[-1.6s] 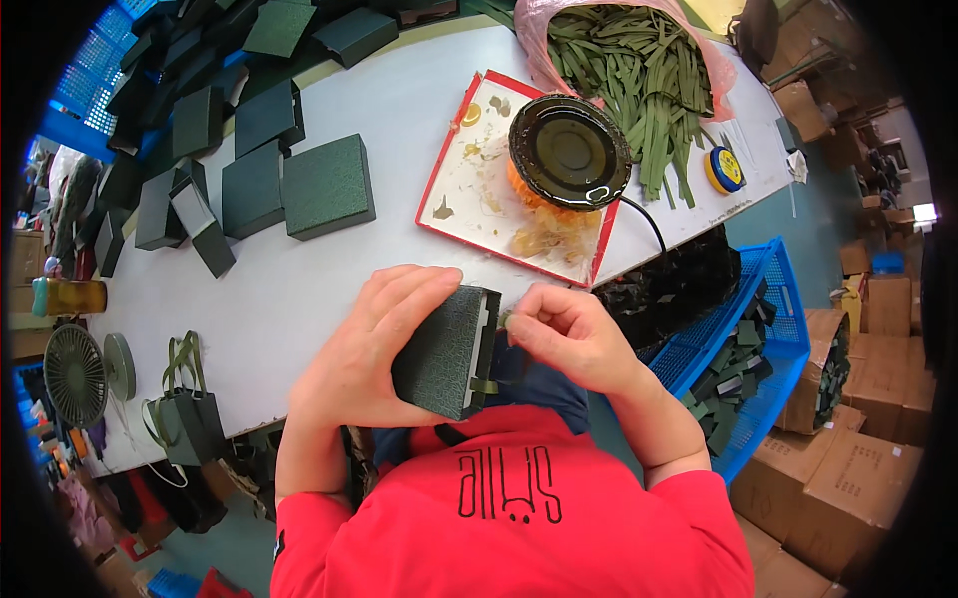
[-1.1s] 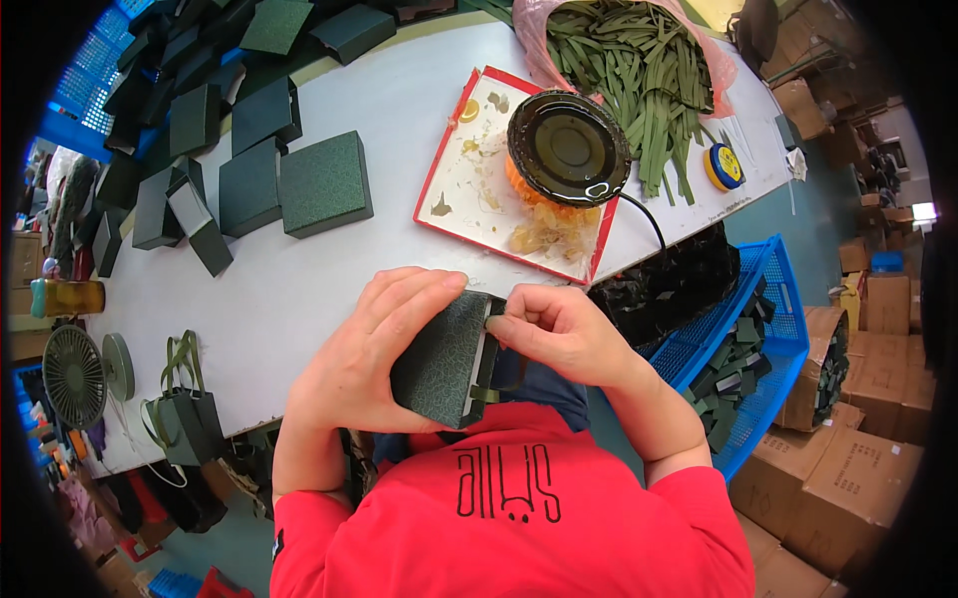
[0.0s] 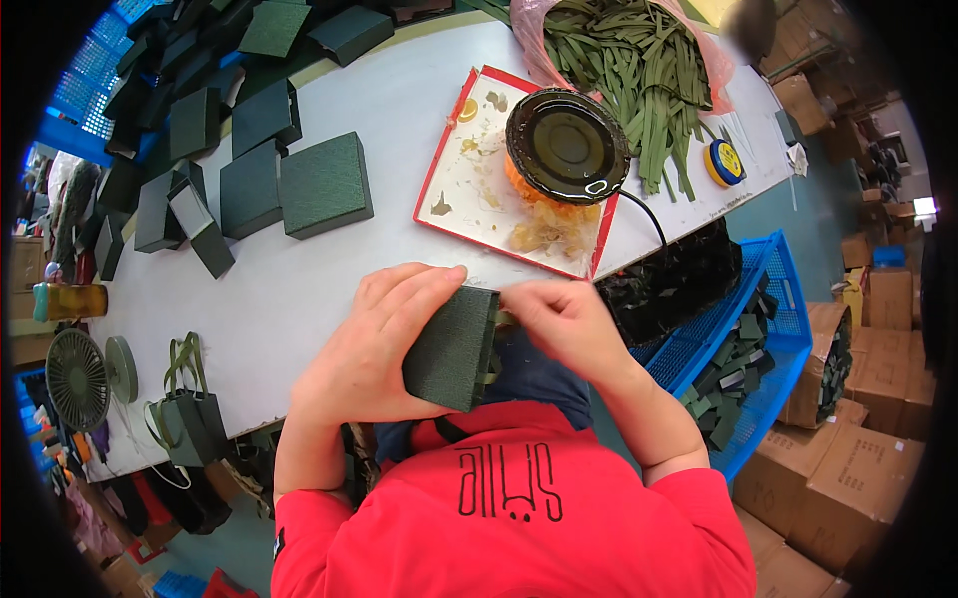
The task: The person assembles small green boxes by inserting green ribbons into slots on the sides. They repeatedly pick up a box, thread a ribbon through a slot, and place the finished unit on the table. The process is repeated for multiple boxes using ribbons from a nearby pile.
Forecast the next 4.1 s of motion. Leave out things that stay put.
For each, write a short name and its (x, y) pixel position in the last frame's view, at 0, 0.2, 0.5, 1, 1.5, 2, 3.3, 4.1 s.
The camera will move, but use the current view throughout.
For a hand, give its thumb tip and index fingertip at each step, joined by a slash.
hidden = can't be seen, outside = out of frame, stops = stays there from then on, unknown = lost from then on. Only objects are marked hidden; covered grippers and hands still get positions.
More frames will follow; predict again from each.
small dark green box: (452, 348) (399, 320) (322, 298) (290, 283) (338, 275) (360, 280) (371, 284) (430, 324)
olive green ribbon: (493, 366) (515, 310) (394, 226) (372, 236) (347, 248) (359, 283) (359, 309) (415, 351)
olive green ribbon: hidden hidden hidden hidden hidden (644, 233) (604, 233) hidden
left hand: (451, 390)/(461, 276) (416, 372)/(414, 270) (343, 334)/(309, 253) (271, 295)/(253, 311) (345, 329)/(346, 274) (371, 323)/(341, 282) (393, 327)/(345, 313) (443, 384)/(384, 336)
right hand: (515, 289)/(503, 305) (622, 238)/(609, 235) (681, 210)/(682, 211) (669, 192)/(680, 198) (686, 203)/(688, 217) (650, 242)/(641, 221) (611, 224)/(612, 238) (470, 363)/(491, 368)

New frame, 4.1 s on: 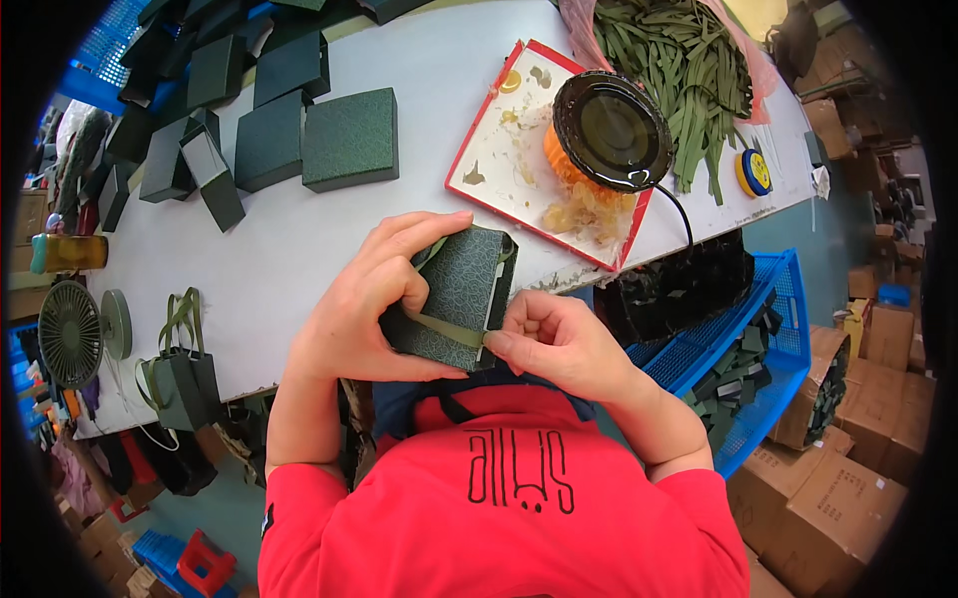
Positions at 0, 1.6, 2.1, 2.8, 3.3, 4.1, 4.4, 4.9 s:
small dark green box: (454, 298) (387, 293) (421, 295) (436, 298) (437, 298) (463, 326) stops
olive green ribbon: (434, 324) (364, 326) (401, 328) (416, 333) (419, 334) (442, 363) stops
olive green ribbon: hidden (543, 291) (565, 283) (576, 276) (579, 277) (546, 381) (546, 383) (526, 367)
left hand: (459, 362)/(404, 306) (407, 352)/(341, 320) (428, 355)/(373, 318) (447, 362)/(387, 319) (443, 358)/(389, 322) (464, 385)/(414, 336) (463, 387)/(412, 336) (458, 379)/(419, 340)
right hand: (490, 343)/(510, 349) (652, 261)/(629, 234) (652, 218)/(634, 212) (640, 195)/(630, 206) (636, 194)/(632, 210) (517, 297)/(528, 305) (515, 296)/(524, 305) (508, 304)/(507, 310)

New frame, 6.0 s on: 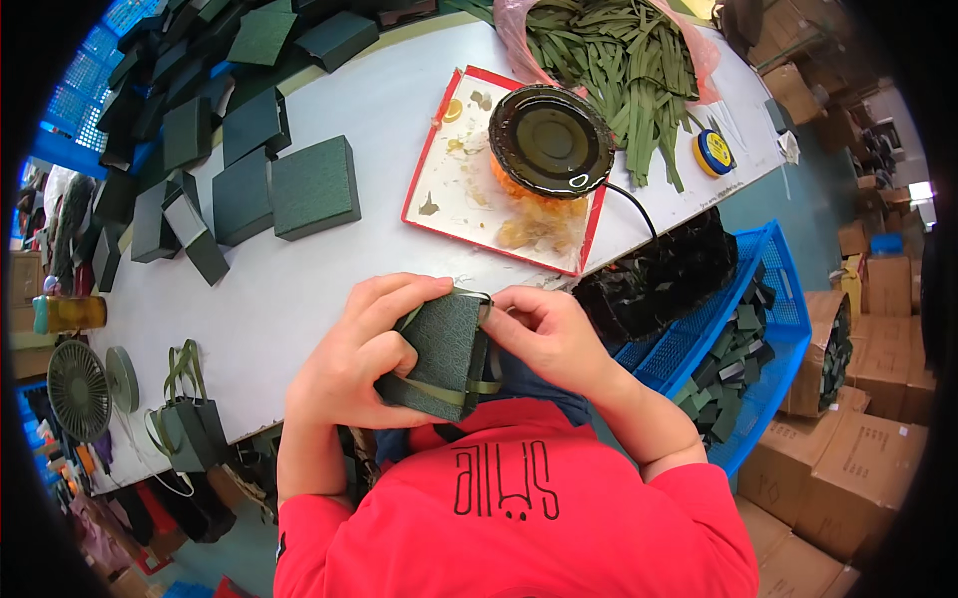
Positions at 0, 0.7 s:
small dark green box: (439, 354) (380, 328)
olive green ribbon: (424, 387) (360, 358)
olive green ribbon: (493, 383) (473, 312)
left hand: (445, 406)/(394, 366) (412, 395)/(370, 305)
right hand: (482, 318)/(479, 327) (694, 206)/(668, 216)

